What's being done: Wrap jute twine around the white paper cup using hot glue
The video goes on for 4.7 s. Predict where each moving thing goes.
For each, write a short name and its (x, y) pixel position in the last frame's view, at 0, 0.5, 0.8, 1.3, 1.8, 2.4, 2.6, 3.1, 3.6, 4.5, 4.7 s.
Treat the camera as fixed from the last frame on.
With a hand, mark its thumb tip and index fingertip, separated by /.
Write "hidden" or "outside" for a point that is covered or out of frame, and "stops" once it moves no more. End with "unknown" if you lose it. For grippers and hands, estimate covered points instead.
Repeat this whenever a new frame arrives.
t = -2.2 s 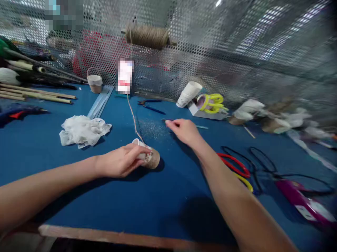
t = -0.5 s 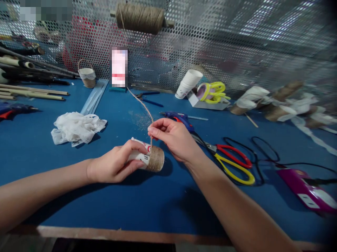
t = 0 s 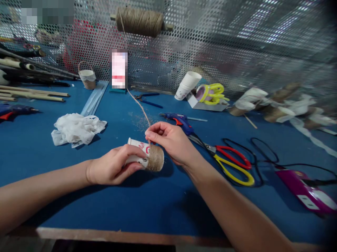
twine-wrapped white paper cup: (147, 155) (144, 151) (143, 147) (142, 148) (142, 148) (136, 147) (136, 147) (140, 149) (139, 151) (136, 144) (137, 144)
blue hot glue gun: (182, 122) (182, 122) (182, 122) (182, 122) (182, 122) (182, 122) (182, 122) (182, 122) (182, 122) (193, 119) (189, 135)
jute twine strand: (146, 115) (144, 114) (149, 111) (148, 112) (146, 112) (141, 113) (141, 112) (136, 112) (126, 114) (129, 112) (129, 112)
left hand: (139, 164)/(146, 158) (137, 162)/(146, 160) (138, 153)/(143, 136) (137, 143)/(141, 138) (136, 144)/(141, 139) (139, 150)/(136, 139) (139, 149)/(136, 139) (139, 153)/(147, 138) (139, 153)/(142, 143) (135, 147)/(135, 141) (136, 148)/(135, 142)
right hand: (144, 133)/(147, 134) (144, 133)/(147, 140) (146, 129)/(150, 136) (147, 129)/(151, 136) (147, 131)/(151, 137) (143, 136)/(146, 141) (143, 135)/(147, 140) (156, 121)/(152, 127) (133, 137)/(133, 136) (182, 128)/(183, 129) (174, 145)/(176, 149)

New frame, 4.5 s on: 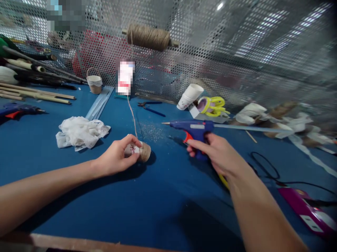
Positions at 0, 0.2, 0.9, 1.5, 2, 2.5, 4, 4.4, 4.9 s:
blue hot glue gun: (196, 131) (193, 147) (181, 156) (182, 159) (182, 160) (181, 162) (180, 166) stops
right hand: (184, 138)/(185, 139) (177, 156)/(178, 160) (171, 166)/(186, 184) (175, 167)/(179, 184) (174, 170)/(191, 194) (173, 173)/(188, 191) (174, 173)/(171, 174) (174, 174)/(171, 173) (174, 176)/(172, 176)

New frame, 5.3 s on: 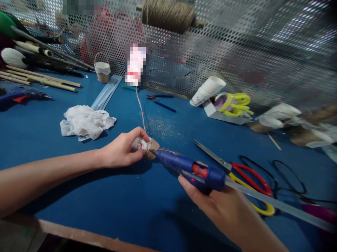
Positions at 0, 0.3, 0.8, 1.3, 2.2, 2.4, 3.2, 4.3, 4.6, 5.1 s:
blue hot glue gun: (194, 170) (194, 171) (192, 172) (196, 165) (197, 159) (192, 154) (195, 158) (194, 158) (197, 163) (211, 134)
left hand: (145, 152)/(146, 142) (145, 151)/(147, 142) (144, 151)/(146, 142) (143, 153)/(145, 145) (142, 155)/(146, 149) (143, 155)/(147, 149) (142, 156)/(147, 149) (142, 155)/(146, 150) (143, 155)/(146, 149) (141, 153)/(144, 147)
right hand: (184, 179)/(181, 179) (182, 178)/(179, 176) (180, 179)/(177, 177) (182, 174)/(196, 195) (182, 166)/(200, 188) (178, 161)/(194, 179) (181, 163)/(199, 188) (181, 168)/(200, 195) (184, 173)/(201, 200) (196, 137)/(195, 144)

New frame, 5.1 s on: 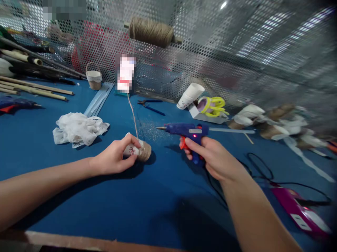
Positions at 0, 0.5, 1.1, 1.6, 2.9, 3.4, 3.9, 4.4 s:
twine-wrapped white paper cup: (139, 149) (138, 146) (141, 151) (143, 155) (148, 158) (147, 160) (144, 156) (138, 154)
blue hot glue gun: (193, 134) (186, 124) (184, 129) stops
jute twine strand: (134, 116) (134, 116) (140, 113) (160, 109) (152, 118) (149, 119) (151, 118) (145, 119)
left hand: (135, 155)/(137, 149) (135, 152)/(136, 146) (137, 158)/(139, 152) (142, 159)/(141, 149) (143, 166)/(143, 156) (142, 165)/(143, 156) (143, 156)/(143, 143) (142, 157)/(140, 145)
right hand: (182, 137)/(181, 144) (182, 123)/(183, 123) (136, 130)/(138, 135) (156, 138)/(158, 141) (149, 140)/(152, 145) (148, 142)/(153, 150) (150, 140)/(153, 148) (146, 145)/(148, 151)

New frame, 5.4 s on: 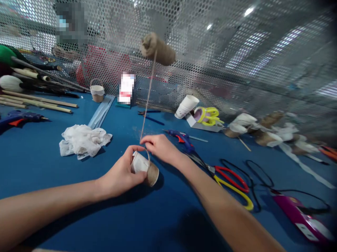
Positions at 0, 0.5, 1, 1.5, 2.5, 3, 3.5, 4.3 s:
twine-wrapped white paper cup: (145, 168) (150, 180) (147, 173) (144, 168) stops
blue hot glue gun: (184, 139) (184, 139) (182, 138) (197, 147) (189, 171) (186, 175) (187, 177) (190, 177)
jute twine strand: (144, 120) (139, 130) stops
spool of jute twine: (158, 50) (153, 68) stops
left hand: (147, 174)/(144, 153) (150, 184)/(154, 168) (148, 178)/(146, 165) (143, 172)/(142, 161) (141, 159)/(140, 159) (141, 159)/(140, 159) (142, 160)/(141, 160) (142, 164)/(141, 163)
right hand: (148, 145)/(142, 146) (152, 151)/(145, 140) (181, 137)/(181, 135) (185, 157)/(185, 159) (178, 179)/(192, 198) (183, 178)/(176, 184) (179, 183)/(182, 190) (180, 183)/(182, 190)

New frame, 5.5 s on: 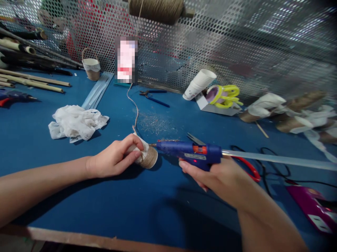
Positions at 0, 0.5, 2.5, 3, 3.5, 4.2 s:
blue hot glue gun: (194, 152) (194, 152) hidden (196, 156) (191, 151) (186, 147)

